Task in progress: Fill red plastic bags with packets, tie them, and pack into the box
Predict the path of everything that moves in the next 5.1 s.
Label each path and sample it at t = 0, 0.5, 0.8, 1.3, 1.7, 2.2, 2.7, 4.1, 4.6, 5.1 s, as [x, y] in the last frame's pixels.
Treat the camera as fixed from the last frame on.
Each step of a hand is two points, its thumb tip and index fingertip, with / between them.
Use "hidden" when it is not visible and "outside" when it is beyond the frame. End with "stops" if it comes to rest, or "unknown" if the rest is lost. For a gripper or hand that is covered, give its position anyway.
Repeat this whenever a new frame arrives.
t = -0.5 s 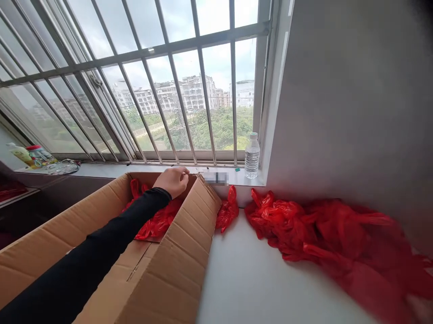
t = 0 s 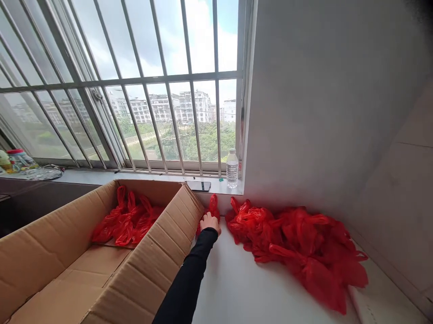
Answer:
red plastic bag: [211, 216] [241, 275] [265, 307] [272, 311] outside outside outside outside outside outside
left hand: [222, 224]/[218, 218] [247, 308]/[252, 301] outside [236, 320]/[239, 319] outside/[267, 322] [248, 323]/[236, 288] outside/[239, 322] outside outside/[234, 303] outside

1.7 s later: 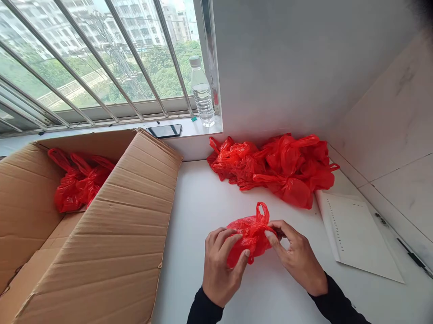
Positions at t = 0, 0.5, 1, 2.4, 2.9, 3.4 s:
red plastic bag: [249, 238] [252, 245] [250, 249] [245, 251] [240, 261] [246, 261]
left hand: [246, 252]/[245, 237] [228, 246]/[214, 225] [222, 262]/[218, 251] [209, 271]/[224, 276] [211, 271]/[211, 239] [212, 269]/[219, 290]
right hand: [268, 232]/[266, 231] [277, 239]/[276, 223] [308, 250]/[315, 235] unknown

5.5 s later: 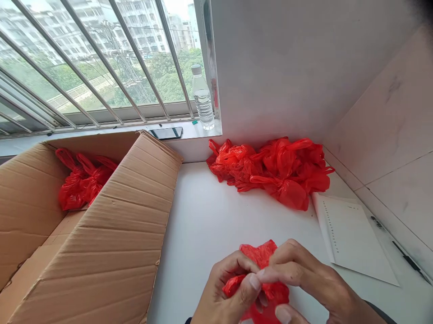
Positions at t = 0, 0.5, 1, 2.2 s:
red plastic bag: [262, 274] [260, 277] [253, 280] [249, 273]
left hand: [263, 275]/[262, 286] [243, 277]/[256, 276] [248, 289]/[253, 252] [246, 282]/[248, 256]

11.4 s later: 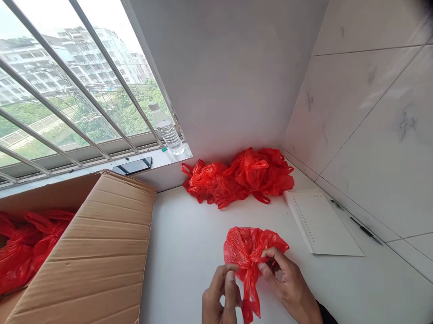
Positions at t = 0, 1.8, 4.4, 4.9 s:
red plastic bag: [252, 252] hidden [239, 290] [247, 288]

